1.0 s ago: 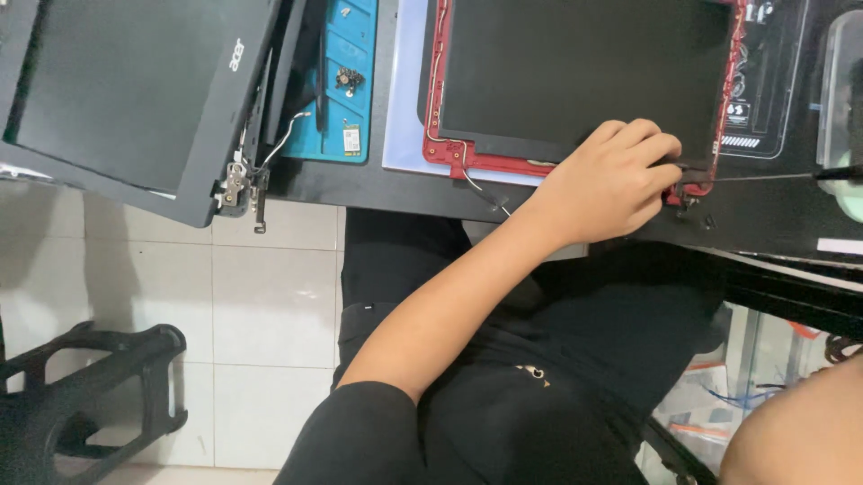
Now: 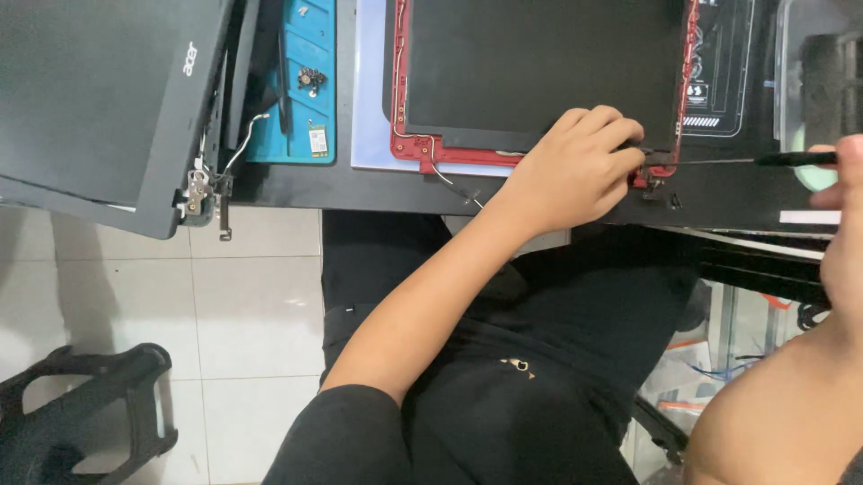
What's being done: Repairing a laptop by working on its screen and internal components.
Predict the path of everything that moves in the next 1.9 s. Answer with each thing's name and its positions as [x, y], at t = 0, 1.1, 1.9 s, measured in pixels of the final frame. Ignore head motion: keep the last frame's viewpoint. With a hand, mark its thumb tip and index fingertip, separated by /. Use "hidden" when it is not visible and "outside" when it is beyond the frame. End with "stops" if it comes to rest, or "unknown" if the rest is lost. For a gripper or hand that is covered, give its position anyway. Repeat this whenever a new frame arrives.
long screwdriver with black handle: [762, 160] [757, 232] [679, 195]
left hand: [625, 180]/[629, 167] [617, 189]/[621, 166] [293, 109]/[284, 63]
right hand: [847, 162]/[825, 176] [814, 270]/[799, 262] [773, 194]/[746, 191]

